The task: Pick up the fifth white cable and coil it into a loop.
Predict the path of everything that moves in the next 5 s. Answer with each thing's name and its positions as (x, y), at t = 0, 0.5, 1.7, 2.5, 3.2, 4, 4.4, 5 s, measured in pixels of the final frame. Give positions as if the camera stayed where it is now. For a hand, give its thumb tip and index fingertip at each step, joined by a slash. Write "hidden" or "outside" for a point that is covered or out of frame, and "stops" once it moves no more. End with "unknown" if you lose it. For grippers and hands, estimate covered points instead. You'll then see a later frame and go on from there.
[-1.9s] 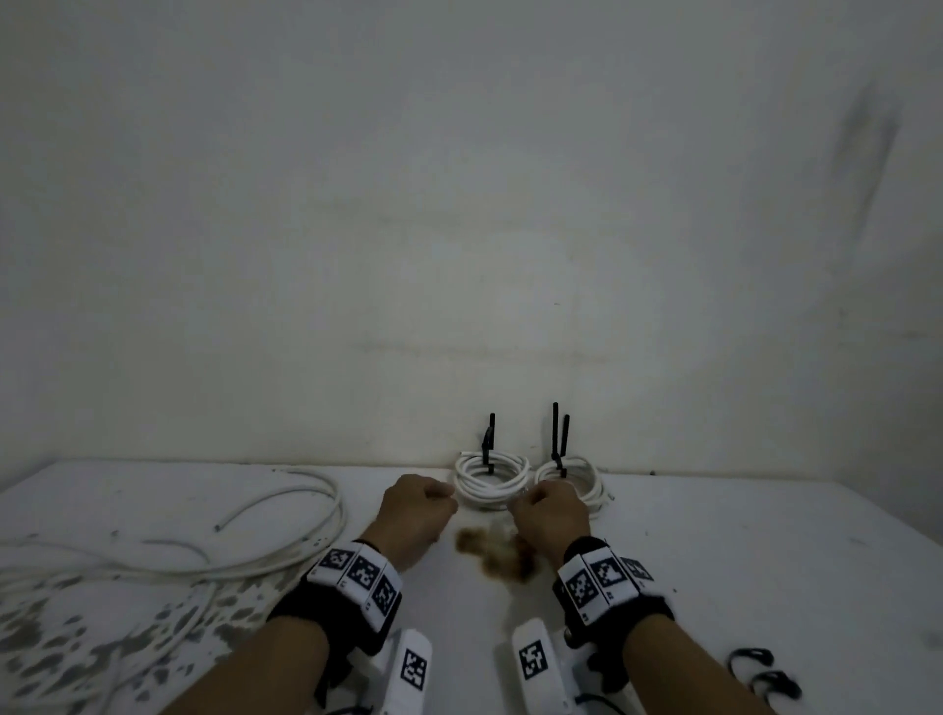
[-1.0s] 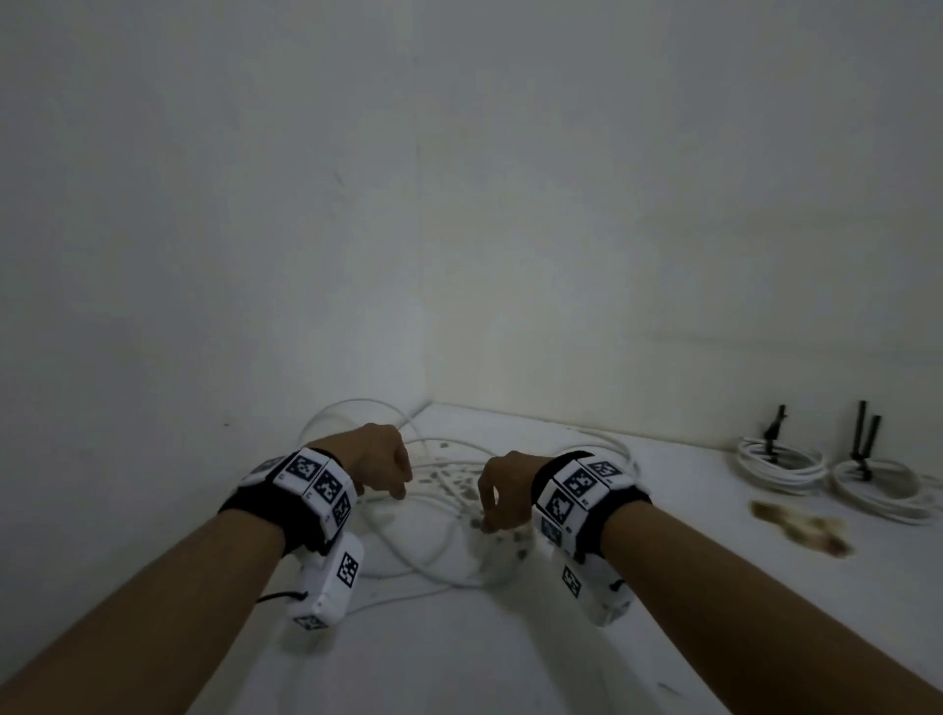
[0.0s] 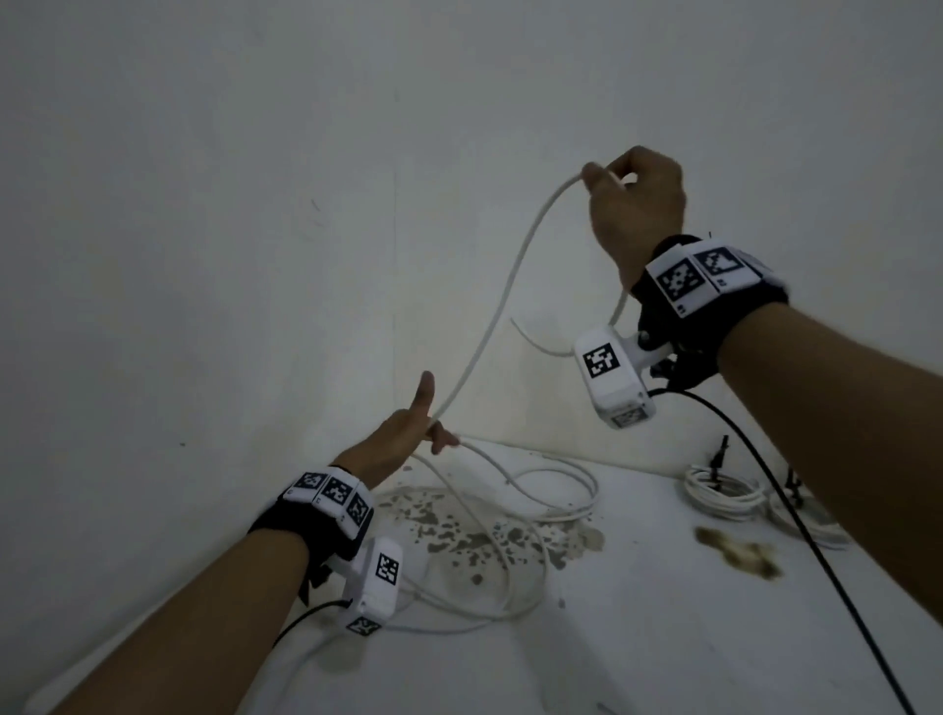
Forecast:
white cable: (486, 336) (487, 333) (550, 296) (570, 355) (666, 374) (655, 505) (719, 439) (736, 442)
left hand: (439, 378)/(443, 458) (539, 259)/(518, 290) (450, 401)/(415, 453) (571, 387)/(560, 399) (517, 396)/(511, 421) (644, 413)/(673, 418) (688, 408)/(686, 451) (717, 391)/(707, 453)
right hand: (576, 167)/(590, 194) (639, 345)/(647, 289) (720, 216)/(691, 237) (593, 335)/(594, 363) (795, 367)/(796, 402) (673, 503)/(706, 544) (731, 397)/(753, 450) (798, 365)/(771, 412)

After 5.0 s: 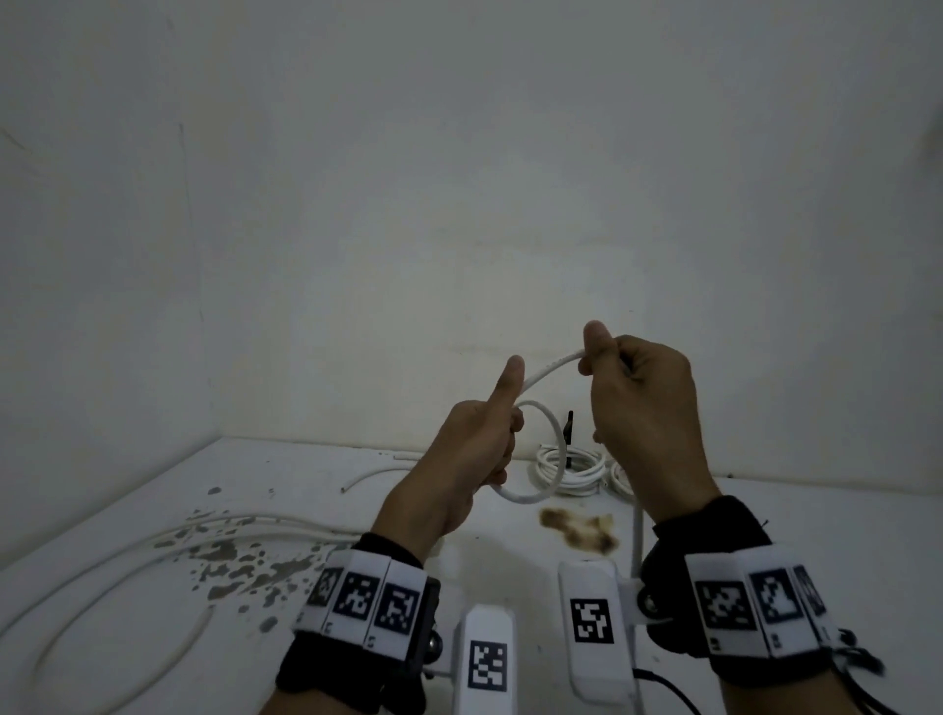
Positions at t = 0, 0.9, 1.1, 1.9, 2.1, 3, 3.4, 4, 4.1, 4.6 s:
white cable: (542, 413) (510, 431) (536, 423) (502, 467) (505, 462) (445, 335) (358, 386) (402, 391) (395, 386) (359, 404)
left hand: (522, 356)/(516, 429) (502, 378)/(490, 408) (532, 384)/(512, 421) (483, 406)/(437, 450) (495, 402)/(454, 448) (391, 280)/(364, 330) (299, 311)/(257, 346) (379, 326)/(350, 353) (366, 318)/(332, 345) (303, 308)/(300, 341)
right hand: (595, 318)/(575, 375) (518, 423)/(515, 406) (558, 388)/(566, 368) (546, 445)/(561, 449) (614, 410)/(628, 422) (444, 324)/(408, 336) (641, 339)/(617, 372) (419, 406)/(426, 407) (426, 419)/(436, 434) (587, 469)/(597, 468)

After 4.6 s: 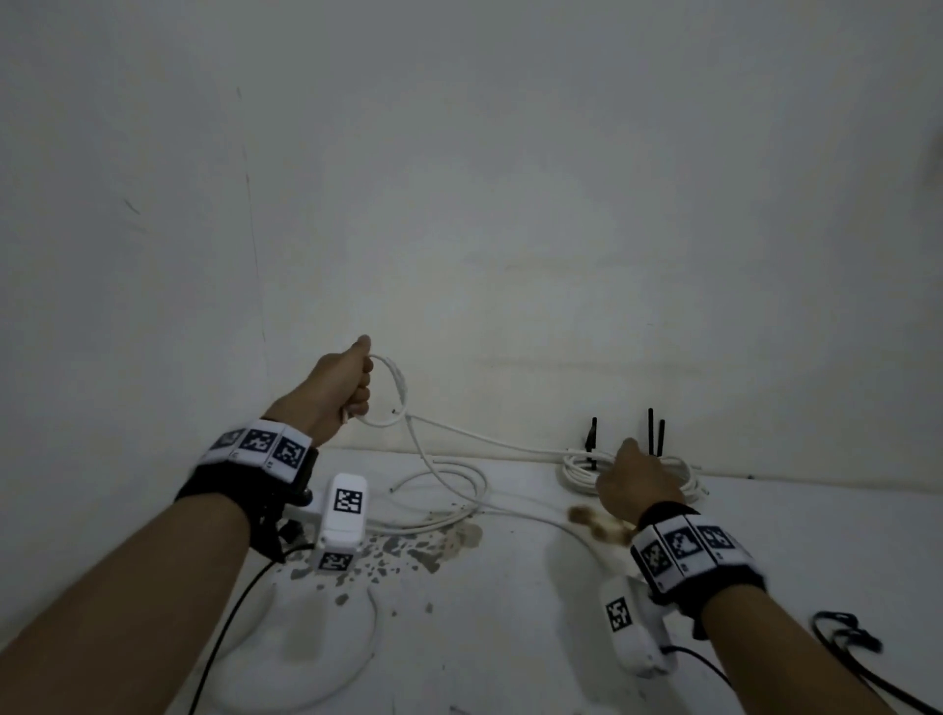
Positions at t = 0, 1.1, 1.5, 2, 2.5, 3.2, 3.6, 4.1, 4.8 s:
white cable: (410, 416) (428, 380) (429, 428) (497, 456) (502, 451) (496, 456) (494, 460) (493, 456) (499, 462)
left hand: (362, 336)/(362, 365) (404, 320)/(412, 330) (427, 352)/(436, 366) (492, 409)/(496, 437) (473, 398)/(478, 427) (487, 409)/(474, 436) (482, 413)/(467, 440) (475, 404)/(464, 431) (477, 418)/(469, 447)
right hand: (608, 470)/(617, 469) (441, 447)/(452, 470) (446, 453)/(439, 445) (492, 414)/(526, 416) (506, 417)/(508, 424) (510, 440)/(508, 428) (505, 433)/(494, 438) (505, 430)/(500, 446) (508, 434)/(504, 441)

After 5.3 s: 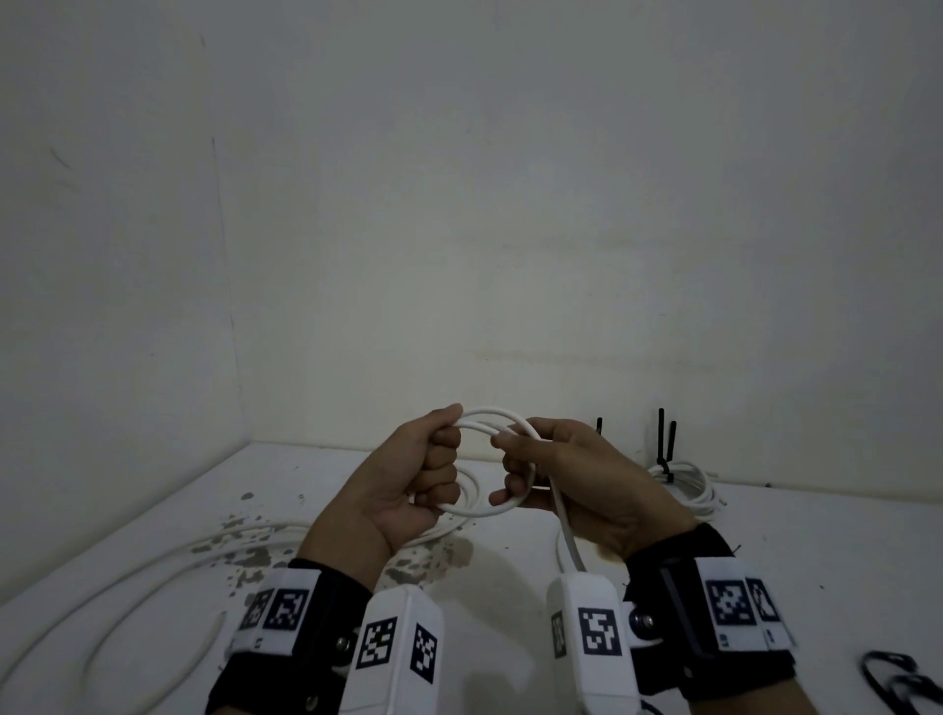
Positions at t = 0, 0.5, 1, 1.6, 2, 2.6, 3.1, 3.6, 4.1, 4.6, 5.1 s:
white cable: (486, 461) (485, 460) (492, 460) (474, 450) (486, 464) (433, 458) (414, 459) (418, 429) (409, 435) (486, 488) (556, 521)
left hand: (456, 407)/(435, 439) (459, 407)/(433, 435) (460, 405)/(447, 444) (420, 390)/(426, 439) (448, 412)/(437, 447) (373, 378)/(381, 425) (350, 397)/(351, 429) (355, 378)/(360, 404) (322, 397)/(335, 405) (465, 414)/(482, 437) (552, 454)/(553, 487)
right hand: (498, 438)/(488, 447) (527, 439)/(540, 451) (504, 460)/(498, 472) (496, 468)/(515, 452) (564, 410)/(568, 453) (604, 405)/(618, 456) (630, 443)/(644, 414) (419, 564)/(425, 555) (634, 377)/(623, 364) (562, 349)/(555, 347) (693, 407)/(691, 380)

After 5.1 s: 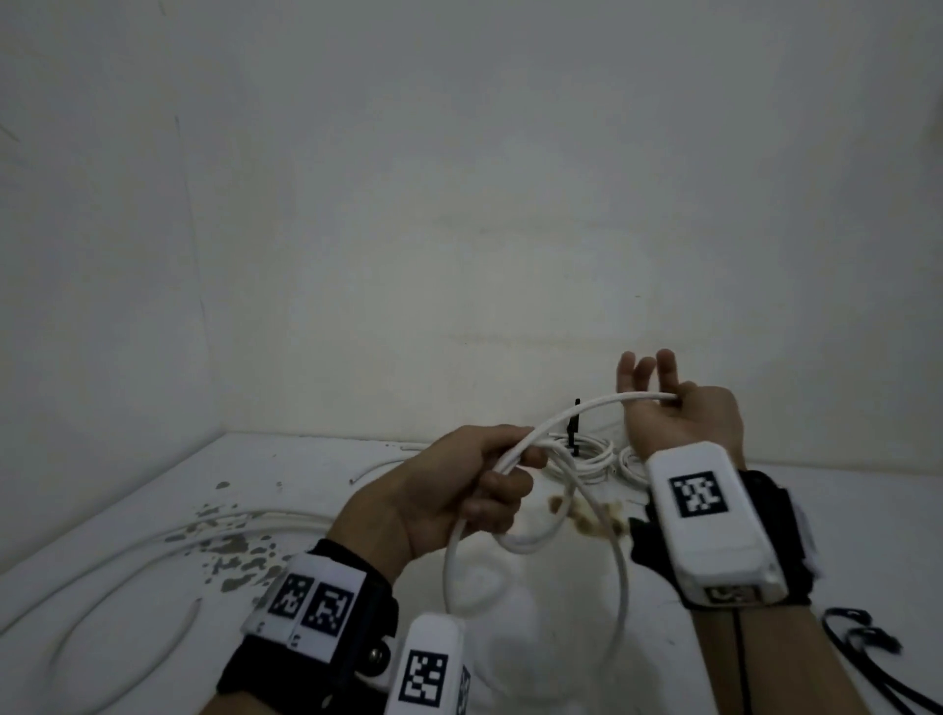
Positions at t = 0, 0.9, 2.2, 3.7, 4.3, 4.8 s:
white cable: (533, 494) (477, 475) (455, 442) (428, 444) (463, 421) (362, 428)
left hand: (529, 428)/(529, 459) (470, 392)/(474, 434) (431, 366)/(411, 420) (394, 393)/(389, 438) (425, 365)/(408, 414) (315, 376)/(295, 419)
right hand: (665, 381)/(662, 353) (478, 396)/(490, 404) (595, 362)/(611, 349) (533, 341)/(507, 360) (450, 422)/(460, 436) (596, 406)/(613, 423)

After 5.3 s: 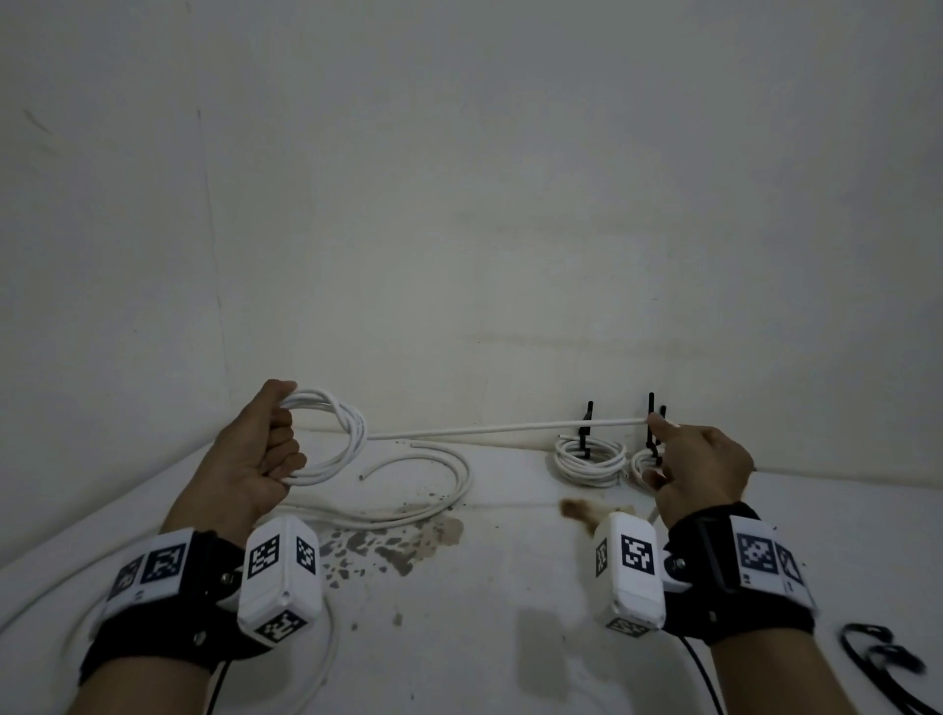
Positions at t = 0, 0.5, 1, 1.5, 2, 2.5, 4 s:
white cable: (327, 435) (312, 432) (305, 433) (388, 449) (468, 485) (470, 456) (459, 449)
left hand: (294, 385)/(264, 423) (248, 385)/(262, 415) (234, 405)/(251, 427) (367, 397)/(368, 427) (470, 426)/(460, 458) (446, 369)/(438, 430) (413, 383)/(420, 422)
right hand: (647, 418)/(660, 430) (588, 398)/(558, 415) (550, 359)/(585, 384) (488, 310)/(528, 351) (658, 334)/(668, 368) (612, 313)/(606, 346) (478, 405)/(495, 441)

